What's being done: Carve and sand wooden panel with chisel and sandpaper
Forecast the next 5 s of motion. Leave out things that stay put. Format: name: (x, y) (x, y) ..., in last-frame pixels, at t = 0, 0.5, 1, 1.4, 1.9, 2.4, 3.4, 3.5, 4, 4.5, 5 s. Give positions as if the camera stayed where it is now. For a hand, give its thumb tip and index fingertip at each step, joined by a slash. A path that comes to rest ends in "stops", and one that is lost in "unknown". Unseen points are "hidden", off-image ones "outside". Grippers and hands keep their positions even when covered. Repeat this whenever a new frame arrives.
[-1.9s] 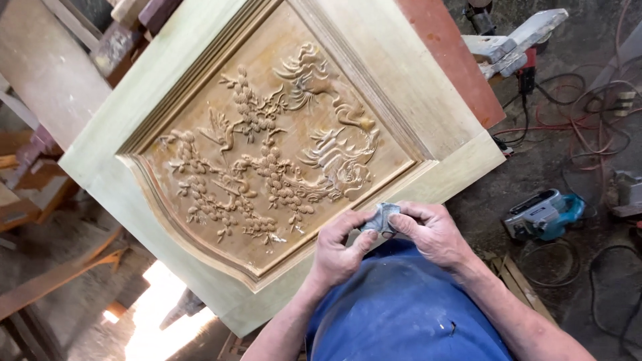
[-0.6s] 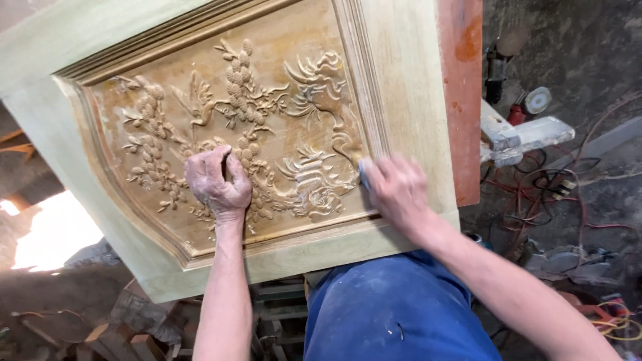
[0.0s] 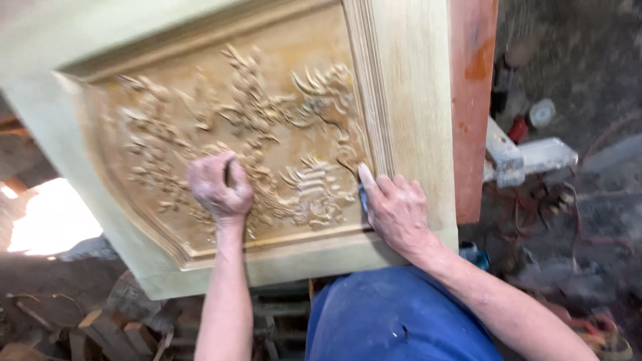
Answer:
folded blue-grey sandpaper: (363, 197) (366, 199) (365, 212) (362, 218) (339, 226) (331, 215) stops
chisel with light wooden handle: outside outside outside outside (293, 210) (289, 227) (299, 235) (299, 234) (298, 225) (292, 222) (298, 231)
left hand: (234, 162)/(233, 157) (232, 166)/(231, 160) outside outside (230, 249)/(223, 232) (233, 284)/(224, 253) (244, 322)/(234, 272) (243, 319)/(233, 270) (239, 294)/(233, 254) (234, 290)/(229, 246) (239, 307)/(235, 265)
right hand: (371, 192)/(359, 170) (377, 191)/(368, 167) (370, 196)/(365, 180) (370, 193)/(362, 174) (337, 212)/(331, 203) (328, 194)/(318, 202) (333, 191)/(322, 201) stops

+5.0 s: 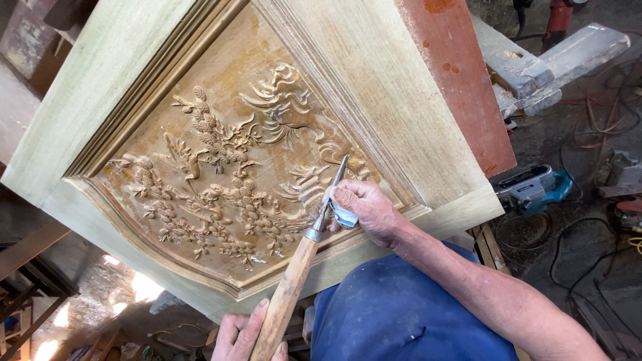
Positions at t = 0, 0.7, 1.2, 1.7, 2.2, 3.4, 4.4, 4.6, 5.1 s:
folded blue-grey sandpaper: (344, 214) (346, 213) (341, 210) (344, 214) (342, 212) (367, 204) (370, 182) (345, 183) (236, 133)
chisel with light wooden handle: (305, 251) (310, 254) (301, 245) (304, 249) (304, 248) (82, 157) outside stops
left hand: (281, 335)/(262, 299) (276, 325)/(262, 335) (275, 321)/(255, 286) (279, 335)/(259, 297) (280, 326)/(260, 292) (173, 213)/(152, 204) (177, 94)/(176, 62) (339, 185)/(330, 166) (226, 134)/(214, 124)
right hand: (333, 191)/(325, 202) (335, 192)/(327, 204) (332, 189)/(326, 198) (333, 192)/(327, 200) (332, 190)/(327, 203) (368, 193)/(357, 166) (382, 177)/(372, 154) (362, 180)/(347, 157) outside

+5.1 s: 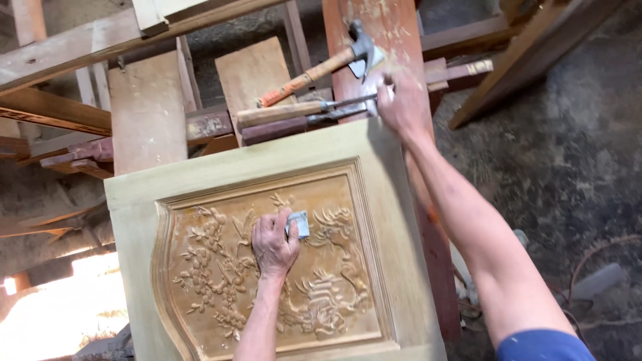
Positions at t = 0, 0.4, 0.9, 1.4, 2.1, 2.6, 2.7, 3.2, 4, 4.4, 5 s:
small light blue sandpaper piece: hidden hidden hidden hidden (370, 242) (357, 195) (360, 209) (365, 234) (382, 309) (382, 304) (375, 234)
right hand: (383, 87)/(383, 81) (362, 79)/(356, 38) (372, 93)/(376, 60) (382, 125)/(391, 122) (372, 248)/(367, 227) (353, 209)/(351, 206) (352, 226)/(351, 226) (357, 234)/(359, 237) (376, 310)/(375, 309) (375, 303)/(375, 308) (367, 250)/(371, 257)

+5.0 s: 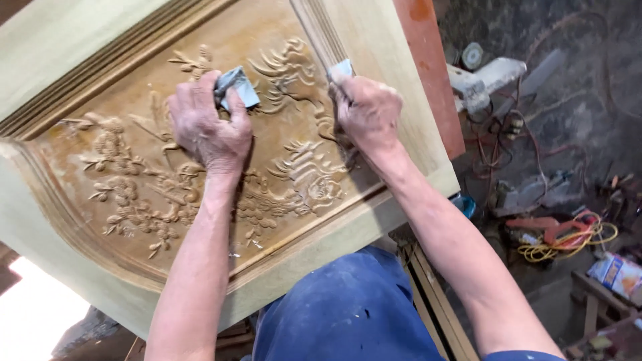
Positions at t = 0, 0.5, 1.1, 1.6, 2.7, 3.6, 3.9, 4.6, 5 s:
small light blue sandpaper piece: (341, 71) (388, 173) (374, 158) (308, 251) (268, 260) (347, 216) (348, 217) (363, 205) (349, 218)
left hand: (231, 91)/(218, 76) (233, 96)/(217, 80) (228, 99)/(203, 79) (316, 255)/(306, 222) (261, 273)/(269, 262) (336, 226)/(347, 218) (340, 224)/(350, 219) (349, 217)/(355, 215) (336, 226)/(338, 224)
right hand: (338, 98)/(345, 105) (378, 175)/(379, 177) (377, 161)/(381, 145) (315, 274)/(309, 241) (381, 184)/(382, 180) (436, 176)/(447, 157) stops

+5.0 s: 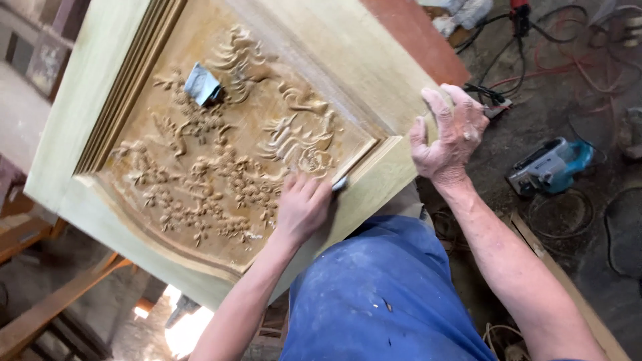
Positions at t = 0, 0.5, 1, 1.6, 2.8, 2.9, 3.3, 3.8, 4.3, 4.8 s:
small light blue sandpaper piece: (339, 185) (382, 139) (371, 154) (282, 238) (263, 252) (289, 230) (307, 216) (273, 249) (293, 228) (376, 158)
left hand: (325, 194)/(329, 192) (351, 159)/(378, 140) (336, 173)/(356, 156) (277, 250)/(278, 240) (266, 252)/(260, 237) (283, 238)/(277, 224) (305, 217)/(303, 217) (266, 248)/(272, 254) (279, 231)/(287, 234) (360, 175)/(368, 167)

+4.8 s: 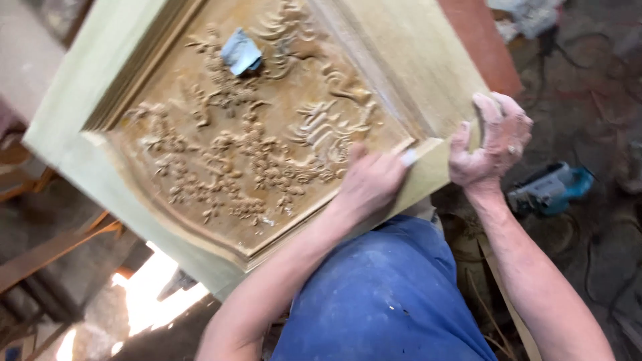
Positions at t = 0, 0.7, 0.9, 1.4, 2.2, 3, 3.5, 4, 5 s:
small light blue sandpaper piece: (408, 157) (318, 216) (271, 255) (296, 242) (424, 151) (242, 286) (376, 192) (362, 187) (280, 245)
left hand: (390, 173)/(398, 165) (315, 223)/(313, 220) (274, 257)/(269, 265) (293, 243)/(300, 244) (415, 173)/(412, 170) (243, 287)/(237, 289) (419, 218)/(393, 196) (255, 267)/(252, 261) (264, 273)/(253, 264)
right hand: (465, 123)/(478, 99) (464, 125)/(476, 98) (465, 126)/(476, 99) (466, 125)/(477, 101) (472, 121)/(476, 97) (488, 111)/(485, 92) (374, 192)/(354, 185) (372, 193)/(362, 194) (296, 241)/(290, 244)

